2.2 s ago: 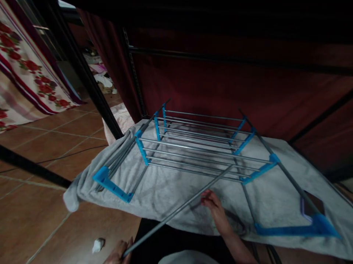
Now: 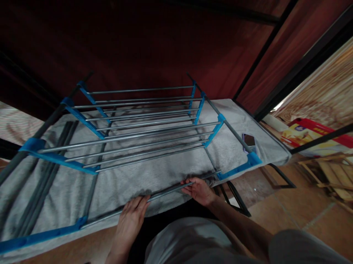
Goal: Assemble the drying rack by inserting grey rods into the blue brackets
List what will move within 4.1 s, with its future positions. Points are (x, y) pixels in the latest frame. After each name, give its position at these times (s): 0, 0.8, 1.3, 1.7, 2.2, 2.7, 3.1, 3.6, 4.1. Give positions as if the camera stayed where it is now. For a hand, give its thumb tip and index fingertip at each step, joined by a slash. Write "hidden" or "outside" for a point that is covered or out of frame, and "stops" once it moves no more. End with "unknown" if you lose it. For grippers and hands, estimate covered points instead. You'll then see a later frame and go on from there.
thick grey metal rod: (157, 196) (153, 204) (154, 202) (155, 202) (156, 200) (162, 204) (160, 202) stops
left hand: (148, 205)/(150, 196) (144, 214)/(146, 204) (144, 212)/(147, 203) (145, 211)/(148, 203) (145, 210)/(148, 203) (150, 210)/(153, 207) stops
right hand: (190, 181)/(189, 182) (187, 187)/(186, 187) (187, 187)/(187, 187) (188, 188)/(187, 188) (189, 188)/(188, 188) (181, 204)/(176, 210) (181, 196)/(178, 197) (179, 204)/(176, 198) (177, 204)/(175, 198)

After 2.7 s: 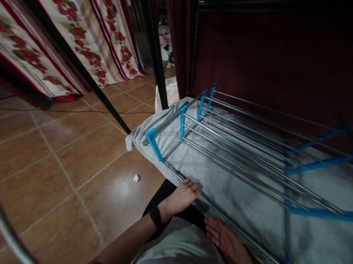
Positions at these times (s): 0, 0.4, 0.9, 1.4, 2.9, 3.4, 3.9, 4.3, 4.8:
drying rack frame with blue brackets: (234, 150) (234, 150) (234, 150) (234, 150) (232, 145) (231, 145) (231, 145) (232, 145) (232, 140)
thick grey metal rod: (207, 202) (206, 199) (207, 199) (206, 198) (204, 192) (203, 192) (202, 191) (203, 191) (200, 189)
left hand: (197, 195)/(198, 195) (195, 195)/(198, 196) (196, 194)/(198, 195) (195, 194)/(197, 195) (195, 189)/(199, 187) (193, 189)/(199, 188) (192, 189)/(198, 188) (194, 190)/(199, 188) (193, 187)/(198, 188)
right hand: (222, 224)/(211, 220) (230, 219)/(222, 214) (218, 220)/(216, 211) (216, 218)/(215, 210) outside outside outside outside outside

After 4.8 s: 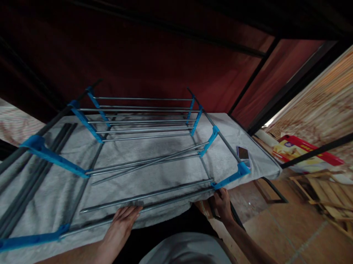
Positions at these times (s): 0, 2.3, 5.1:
drying rack frame with blue brackets: (149, 141) (151, 145) (154, 151)
thick grey metal rod: (146, 209) (152, 202) (152, 202)
left hand: (137, 217)/(144, 210) (52, 222)/(64, 227) (71, 232)/(71, 223)

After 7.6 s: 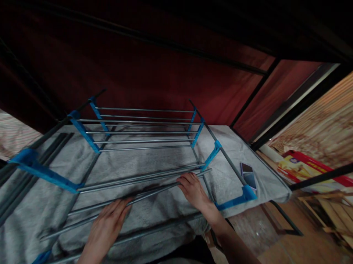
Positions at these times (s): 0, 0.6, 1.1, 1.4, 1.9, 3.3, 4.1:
shiny grey metal rod: (141, 198) (139, 197) (138, 210) stops
thin grey metal rod: (145, 177) (145, 177) (145, 177) (153, 178) (154, 178) (146, 173) (154, 174)
left hand: (130, 209)/(133, 200) (129, 206)/(133, 199) (130, 202)/(134, 194) (128, 188)/(134, 178) (121, 189)/(131, 180) (82, 185)/(78, 183) (80, 183)/(82, 187)
right hand: (179, 185)/(175, 183) (177, 188)/(174, 186) (183, 186)/(179, 182) (180, 178)/(177, 171) unknown

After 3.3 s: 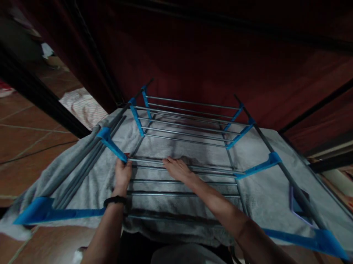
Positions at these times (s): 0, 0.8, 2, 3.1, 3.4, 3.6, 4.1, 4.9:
thin grey metal rod: (183, 164) (191, 169) (192, 171) (190, 170) stops
left hand: (133, 159)/(131, 157) (132, 157)/(133, 160) (133, 158)/(132, 159) (132, 169)/(133, 166) stops
right hand: (166, 167)/(165, 166) (166, 167)/(165, 166) (164, 165)/(163, 164) (183, 173)/(183, 170) stops

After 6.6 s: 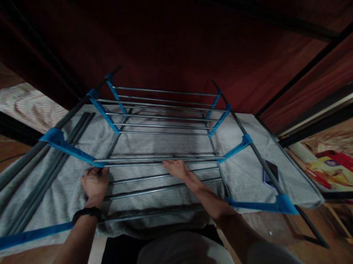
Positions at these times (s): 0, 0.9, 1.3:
right hand: (162, 167)/(162, 165) (182, 173)/(178, 169) (221, 169)/(219, 162)

